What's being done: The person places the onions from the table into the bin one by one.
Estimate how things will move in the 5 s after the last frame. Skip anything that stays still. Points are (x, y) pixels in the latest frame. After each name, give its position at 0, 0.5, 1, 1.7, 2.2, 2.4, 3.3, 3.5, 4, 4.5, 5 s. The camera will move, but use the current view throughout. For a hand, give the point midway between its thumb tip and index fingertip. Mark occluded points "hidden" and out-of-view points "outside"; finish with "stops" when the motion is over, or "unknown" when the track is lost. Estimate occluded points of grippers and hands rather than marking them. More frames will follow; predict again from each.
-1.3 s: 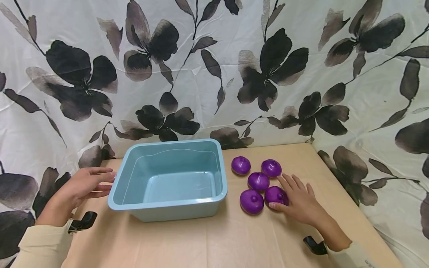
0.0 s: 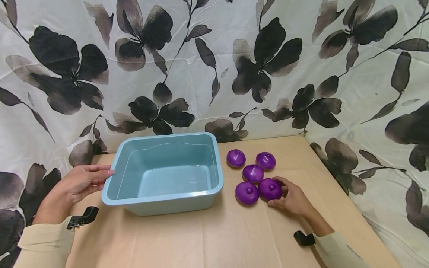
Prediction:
purple onion: (270, 190) (273, 188) (271, 184) (257, 179) (246, 175) (241, 173) (218, 167) (214, 165) (199, 164) (184, 163) (171, 157)
right hand: (275, 191) (277, 191) (275, 186) (263, 181) (252, 176) (248, 174) (225, 168) (219, 166) (205, 165) (191, 163) (177, 158)

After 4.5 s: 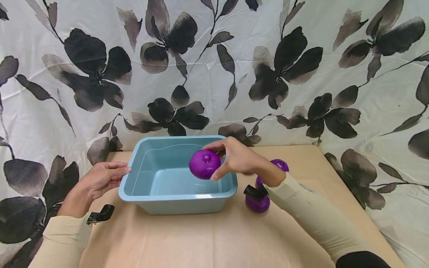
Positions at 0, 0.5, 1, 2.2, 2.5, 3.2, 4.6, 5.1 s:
purple onion: (205, 165) (191, 158) (185, 154) (170, 156) (167, 158) (163, 161) (174, 172) (174, 172)
right hand: (211, 165) (197, 159) (190, 156) (175, 156) (173, 158) (169, 161) (172, 160) (204, 150)

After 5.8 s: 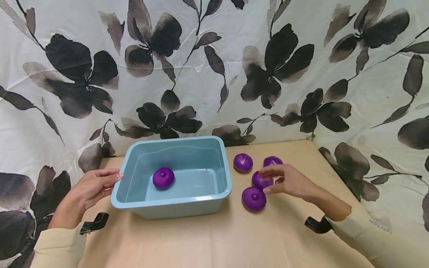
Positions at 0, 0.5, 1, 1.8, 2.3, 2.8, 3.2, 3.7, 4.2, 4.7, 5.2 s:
purple onion: (254, 199) (254, 199) (253, 199) (255, 196) (254, 193) (250, 186) (237, 181) (219, 178) (199, 173) (180, 171) (161, 171)
right hand: (267, 182) (263, 203) (259, 199) (261, 196) (260, 193) (258, 187) (247, 183) (229, 178) (209, 172) (190, 171) (171, 170)

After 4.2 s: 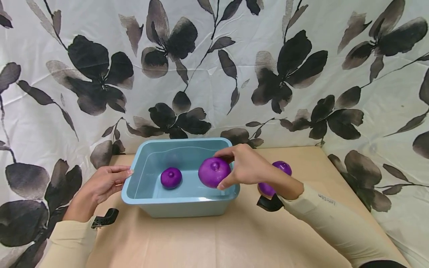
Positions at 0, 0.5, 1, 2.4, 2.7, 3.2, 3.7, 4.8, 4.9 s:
purple onion: (214, 173) (195, 170) (177, 169) (154, 177) (154, 179) (154, 183) (154, 186) (157, 190) (156, 191)
right hand: (219, 173) (200, 171) (182, 169) (159, 177) (158, 180) (158, 183) (159, 185) (163, 192) (162, 193)

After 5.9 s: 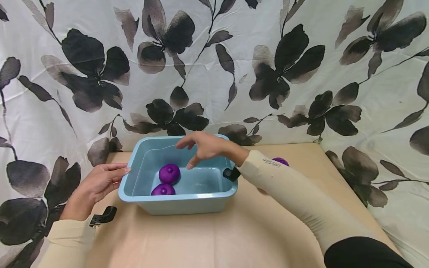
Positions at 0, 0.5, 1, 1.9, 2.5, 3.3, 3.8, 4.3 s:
purple onion: (269, 179) (269, 179) (269, 179) (267, 183) (266, 179) (257, 171) (247, 168) (224, 166)
right hand: (186, 159) (235, 150) (269, 168) (270, 183) (270, 180) (260, 172) (250, 169) (228, 168)

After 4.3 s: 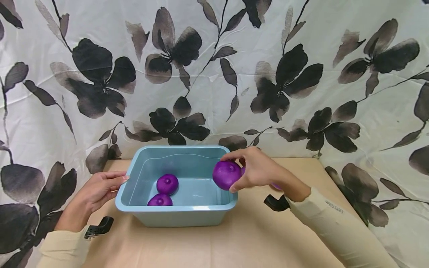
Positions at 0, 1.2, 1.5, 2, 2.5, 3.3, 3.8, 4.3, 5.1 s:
purple onion: (228, 175) (184, 169) (180, 168) (174, 173) (170, 180) (195, 183) stops
right hand: (230, 177) (191, 175) (188, 175) (183, 180) (181, 186) (182, 184) (192, 181) (209, 164) (281, 170)

